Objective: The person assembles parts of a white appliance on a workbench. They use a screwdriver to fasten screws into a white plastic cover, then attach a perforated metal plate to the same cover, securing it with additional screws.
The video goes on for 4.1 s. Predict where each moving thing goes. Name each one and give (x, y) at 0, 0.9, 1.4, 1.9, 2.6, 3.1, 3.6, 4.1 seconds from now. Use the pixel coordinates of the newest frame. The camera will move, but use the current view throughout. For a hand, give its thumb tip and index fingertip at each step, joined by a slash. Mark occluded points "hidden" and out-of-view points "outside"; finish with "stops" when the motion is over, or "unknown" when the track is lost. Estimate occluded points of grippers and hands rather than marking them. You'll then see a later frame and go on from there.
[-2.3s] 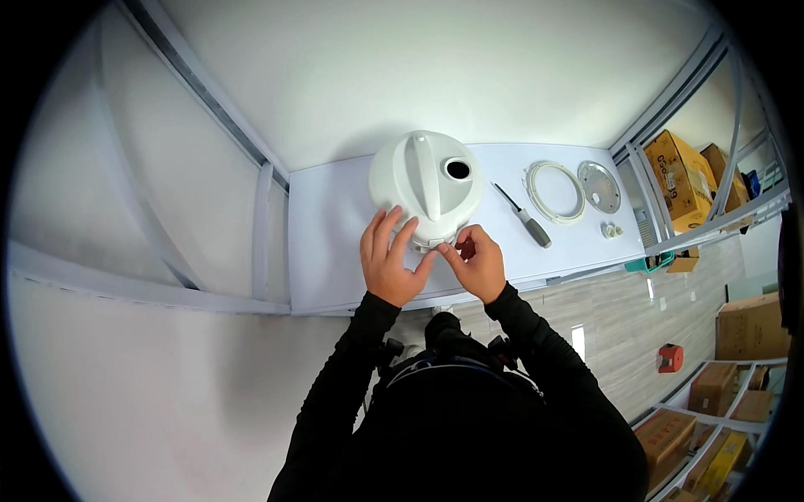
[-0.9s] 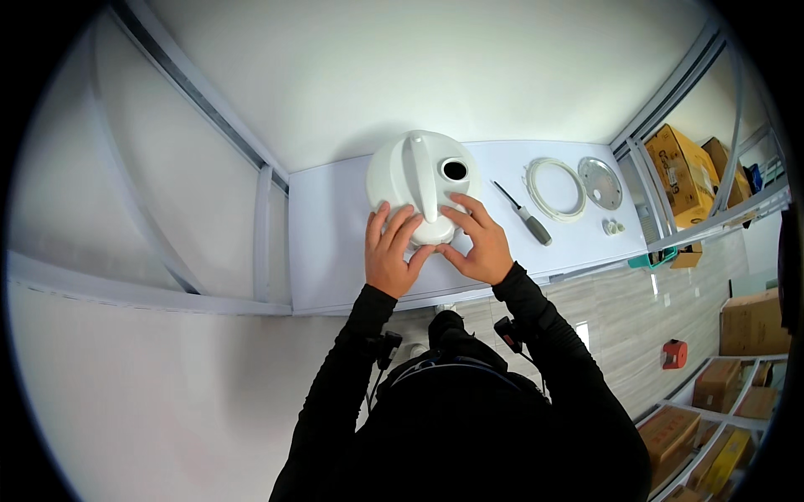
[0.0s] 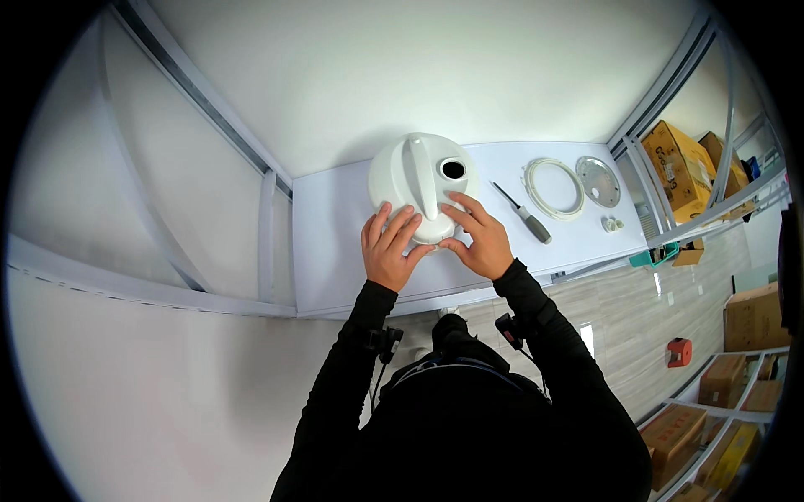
gray-handled screwdriver: (526, 217) (526, 217) (526, 217) (526, 217) (524, 214) (514, 240) (439, 285) (451, 302)
left hand: (430, 246)/(416, 218) (421, 240)/(414, 210) (432, 250)/(428, 223) (489, 282)/(491, 275) (489, 293)/(490, 281) (463, 287)/(465, 275) (381, 278)/(372, 270) (386, 272)/(384, 272)
right hand: (442, 245)/(444, 207) (455, 250)/(453, 209) (496, 274)/(501, 246) (535, 265)/(537, 246) (522, 235)/(525, 213) (515, 259)/(512, 233) (458, 294)/(450, 273) (469, 316)/(463, 292)

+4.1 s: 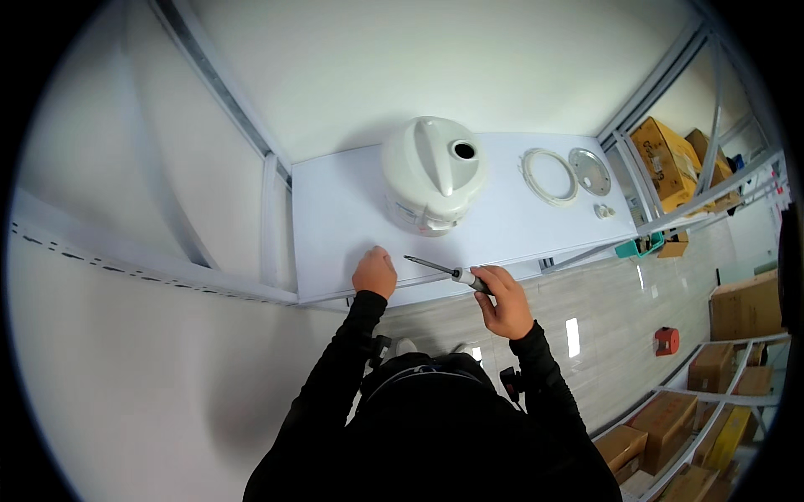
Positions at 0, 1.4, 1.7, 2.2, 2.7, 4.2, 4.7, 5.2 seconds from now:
gray-handled screwdriver: (466, 277) (587, 333) (599, 338) (608, 335) (553, 325) (480, 285) (478, 283) (472, 281)
small screw: hidden (525, 284) (539, 284) (546, 283) (493, 262) (452, 234) stops
left hand: (387, 258)/(384, 258) (516, 281)/(521, 275) (528, 280)/(535, 275) (536, 277)/(542, 272) (485, 255)/(490, 251) (450, 225)/(456, 229) stops
right hand: (479, 295)/(473, 270) (577, 342)/(581, 317) (587, 349)/(591, 323) (594, 338)/(604, 323) (546, 336)/(547, 309) (474, 314)/(485, 288) (472, 313)/(483, 288) (468, 310)/(477, 287)

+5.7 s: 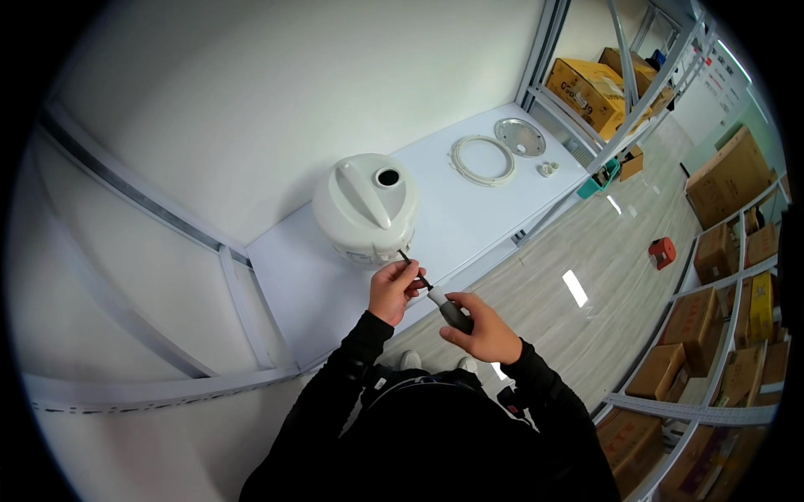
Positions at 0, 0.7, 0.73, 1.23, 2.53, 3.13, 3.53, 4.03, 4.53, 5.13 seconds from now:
left hand: (411, 265)/(416, 265) (419, 269)/(423, 270) (419, 270)/(422, 270) (421, 269)/(427, 268) (425, 274)/(429, 278) (424, 275)/(429, 277) unknown
right hand: (445, 327)/(446, 297) (454, 313)/(446, 301) (451, 316)/(445, 303) (464, 304)/(451, 299) (452, 325)/(455, 303) (450, 326)/(454, 303) (450, 325)/(454, 303) (450, 326)/(454, 304) (452, 324)/(455, 302) (452, 316)/(448, 300)

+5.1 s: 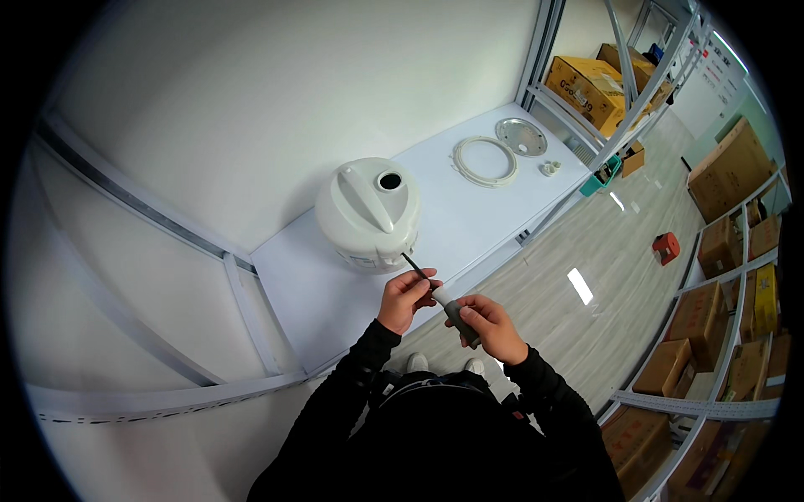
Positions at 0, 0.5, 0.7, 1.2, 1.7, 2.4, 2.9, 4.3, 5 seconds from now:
white rice cooker body: (371, 251) (371, 251) (371, 251) (371, 251) (371, 251) (371, 251) (371, 251) (371, 251) (382, 239)
gray-handled screwdriver: (443, 299) (438, 299) (439, 298) (443, 297) (459, 296) (488, 211) (462, 202) (451, 205) (453, 195)
left hand: (424, 279)/(432, 275) (423, 279)/(427, 280) (426, 276)/(429, 278) (430, 276)/(428, 278) (421, 269)/(427, 262) (455, 244)/(453, 233) (407, 253)/(404, 252) (382, 249)/(361, 245) (385, 245)/(326, 243)
right hand: (456, 318)/(453, 302) (451, 322)/(448, 302) (450, 324)/(451, 301) (455, 318)/(452, 301) (469, 322)/(470, 293) (495, 228)/(498, 211) (474, 218)/(469, 200) (463, 224)/(464, 209) (408, 209)/(410, 175)

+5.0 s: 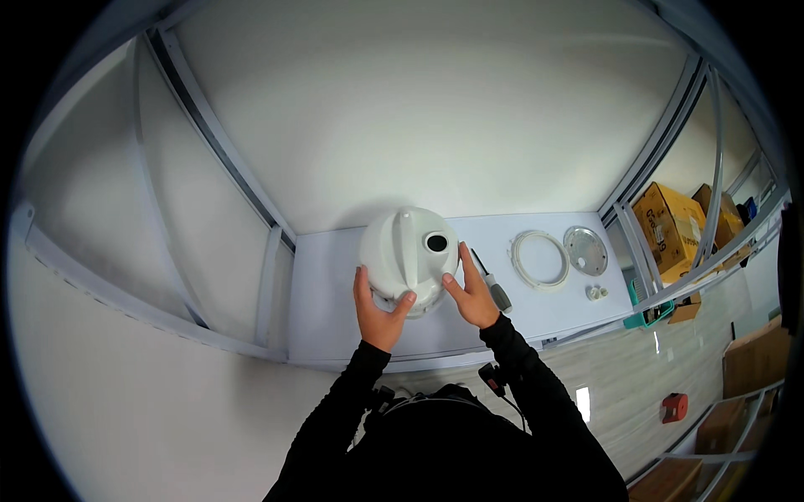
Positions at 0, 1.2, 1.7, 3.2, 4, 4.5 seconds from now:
white rice cooker body: (410, 289) (402, 271) (402, 271) (407, 297) (408, 286) (407, 287)
white rice cooker lid: (408, 255) (352, 291) (345, 295) (378, 194) stops
left hand: (408, 295)/(360, 267) (334, 307)/(338, 294) (403, 338)/(377, 311) (375, 310)/(357, 288) (367, 282)/(361, 271) (382, 304)/(379, 288)
right hand: (443, 276)/(463, 245) (396, 342)/(395, 322) (397, 357)/(385, 327) (424, 361)/(410, 333) (422, 340)/(418, 321) (427, 325)/(430, 301)

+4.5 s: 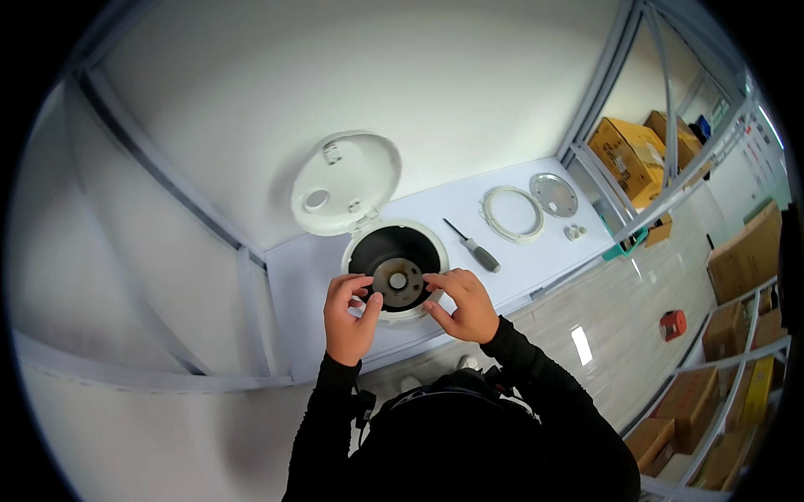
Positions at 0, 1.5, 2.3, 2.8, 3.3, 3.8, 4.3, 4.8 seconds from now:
white plastic ring: (513, 213) (507, 218) (510, 239) stops
left hand: (378, 296)/(370, 280) (522, 258)/(517, 241) (514, 270)/(506, 270) (514, 268)/(508, 265) (513, 268)/(506, 265) (513, 270)/(506, 266) (514, 269)/(507, 266) (535, 249)/(533, 244)
right hand: (429, 305)/(426, 279) (592, 241)/(591, 234) (563, 224)/(564, 212) (559, 220)/(561, 212) (563, 210)/(568, 206) (561, 209)/(567, 214) (560, 208)/(569, 206) (561, 216)/(566, 212)

